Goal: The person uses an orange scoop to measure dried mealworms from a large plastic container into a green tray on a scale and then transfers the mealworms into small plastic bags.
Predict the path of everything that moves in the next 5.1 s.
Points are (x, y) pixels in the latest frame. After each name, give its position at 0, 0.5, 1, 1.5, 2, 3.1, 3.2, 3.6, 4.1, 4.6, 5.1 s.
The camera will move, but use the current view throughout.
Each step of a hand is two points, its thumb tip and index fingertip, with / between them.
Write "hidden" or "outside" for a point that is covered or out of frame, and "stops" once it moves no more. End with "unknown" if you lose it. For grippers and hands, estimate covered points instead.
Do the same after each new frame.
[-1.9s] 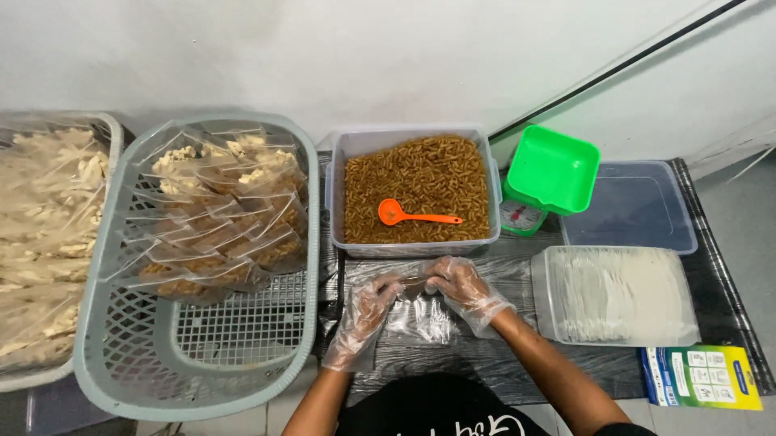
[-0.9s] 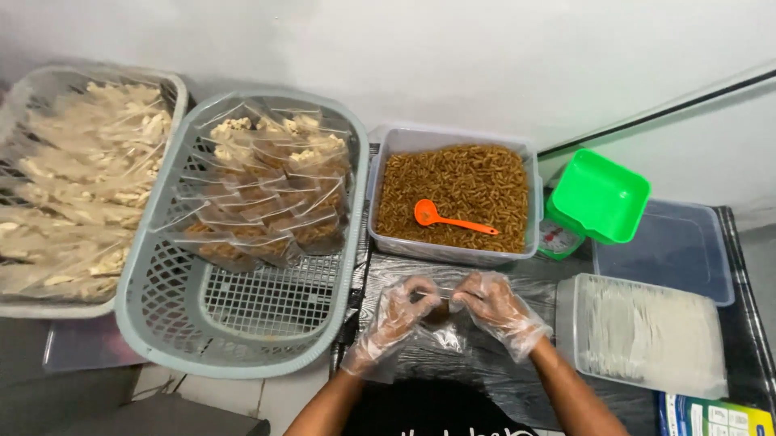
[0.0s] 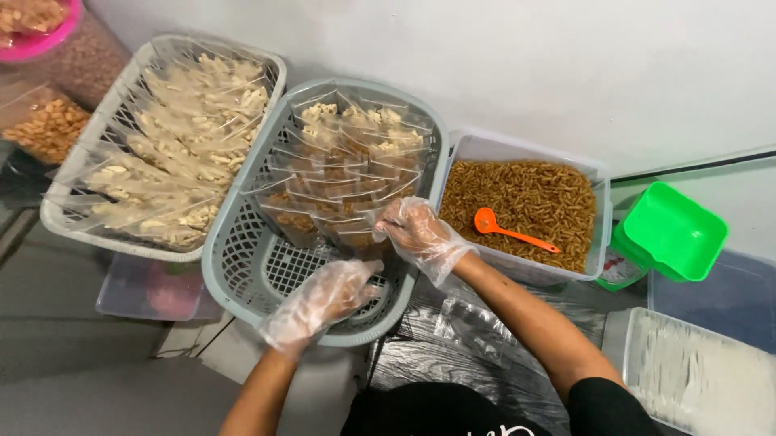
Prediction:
small clear zip bag: (475, 329) (475, 329) (469, 328) (482, 324) (506, 313) (490, 303) (487, 302) (476, 307) (497, 314) (512, 319) (501, 316)
left hand: (374, 263)/(365, 258) (398, 279)/(387, 274) (447, 310)/(462, 297) (479, 367)/(500, 299) (524, 357)/(497, 274) (533, 317)/(512, 273) (525, 318)/(513, 275) (518, 320)/(512, 280) (535, 340)/(516, 291) (527, 343)/(514, 299) (490, 339)/(484, 291)
right hand: (378, 226)/(383, 224) (439, 241)/(446, 228) (497, 340)/(502, 312) (493, 302)/(485, 299) (529, 294)/(519, 286) (520, 319)/(518, 302) (518, 323)/(517, 309) (514, 327)/(509, 318) (516, 320)/(508, 317) (528, 321)/(524, 322) (531, 312)/(525, 310)

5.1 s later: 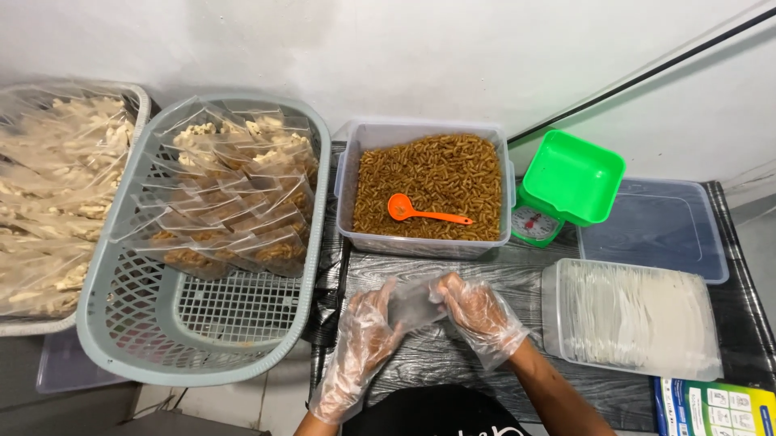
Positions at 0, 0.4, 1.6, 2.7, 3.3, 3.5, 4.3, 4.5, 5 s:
small clear zip bag: (415, 304) (413, 302) (387, 202) (388, 200) (392, 194) (392, 195) stops
orange plastic scoop: (412, 212) (412, 212) (409, 169) (414, 155) (430, 210) (441, 206) (406, 167) (387, 185) (416, 207)
left hand: (407, 330)/(388, 283) (440, 319)/(409, 257) (408, 196)/(377, 171) stops
right hand: (448, 291)/(442, 290) (417, 292)/(404, 292) (428, 188)/(435, 191) (437, 185)/(447, 191) (455, 221)/(462, 225) (461, 218)/(470, 221) (427, 192)/(431, 197) (393, 200)/(398, 200) (433, 220)/(424, 211)

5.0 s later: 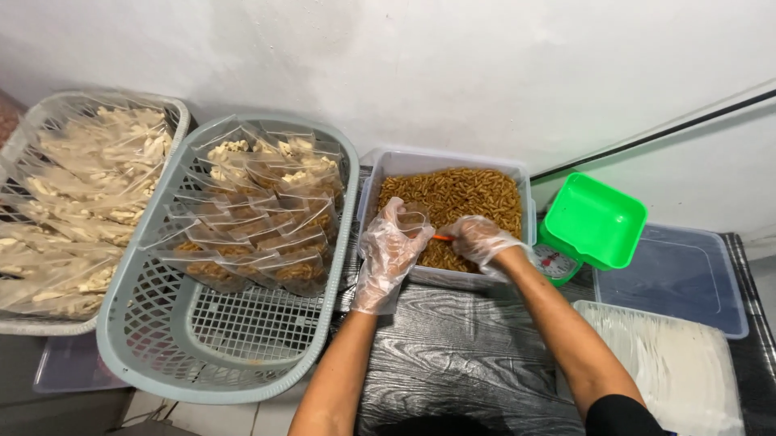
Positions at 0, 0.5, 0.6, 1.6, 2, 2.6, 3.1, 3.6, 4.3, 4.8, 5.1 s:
orange plastic scoop: (435, 237) (470, 213) (460, 204) (436, 231) (465, 246) (430, 202) (416, 218) (447, 235) (436, 196) (429, 203) (437, 213)
right hand: (451, 252)/(442, 242) (497, 233)/(487, 218) (492, 225)/(480, 211) (453, 244)/(455, 247) (496, 250)/(491, 246) (467, 221)/(475, 227) (441, 227)/(439, 230) (473, 245)/(467, 239) (481, 223)/(475, 212) (462, 224)/(452, 212) (421, 242)/(425, 241)

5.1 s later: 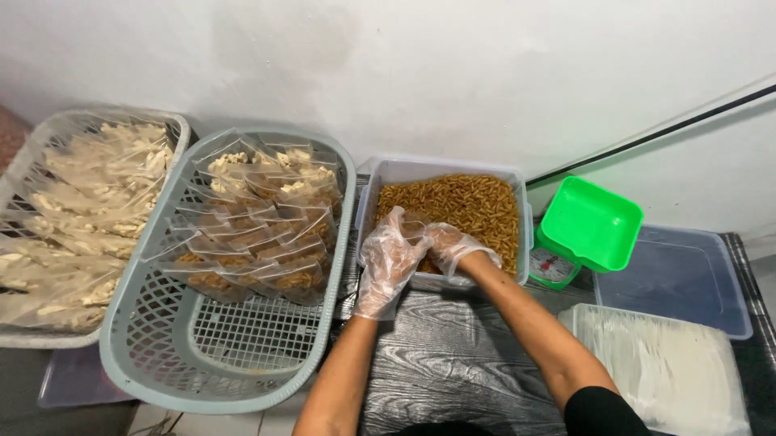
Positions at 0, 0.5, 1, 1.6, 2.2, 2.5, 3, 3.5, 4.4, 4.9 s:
orange plastic scoop: (435, 218) (450, 237) (438, 200) (422, 214) (441, 249) (469, 246) (432, 203) (427, 206) (464, 254) (440, 203)
right hand: (419, 247)/(424, 246) (474, 248)/(474, 241) (475, 231)/(464, 209) (445, 223)/(448, 223) (463, 257)/(455, 249) (501, 256)/(491, 242) (475, 235)/(459, 207) (447, 216)/(451, 210) (496, 259)/(488, 250) (486, 232)/(465, 209)

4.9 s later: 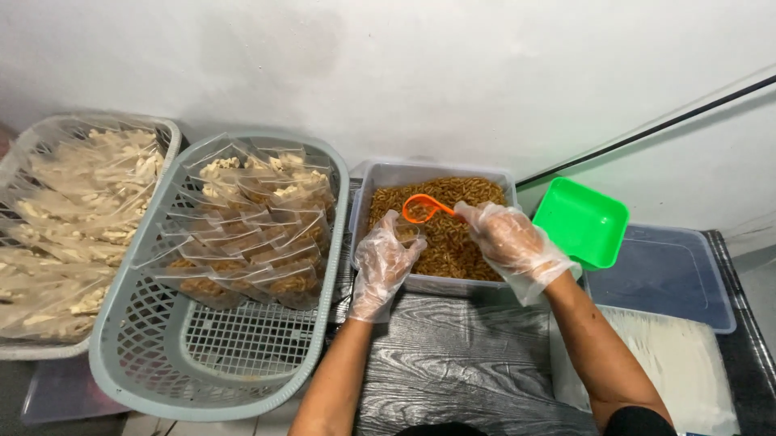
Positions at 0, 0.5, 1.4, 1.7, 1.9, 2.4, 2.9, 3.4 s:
orange plastic scoop: (432, 206) (417, 218) (462, 239) (434, 208) (423, 206) (435, 244) hidden hidden
left hand: (424, 242)/(397, 213) (424, 240)/(396, 214) (426, 243)/(397, 215) (425, 244)/(398, 216) (424, 243)/(398, 214) (424, 239)/(397, 216) (420, 238)/(402, 214) (431, 244)/(417, 218)
right hand: (477, 234)/(456, 211) (442, 230)/(446, 229) (495, 250)/(483, 237) (473, 236)/(460, 212) (466, 232)/(451, 206) (458, 258)/(462, 250) (406, 236)/(410, 226) (413, 239)/(421, 235)

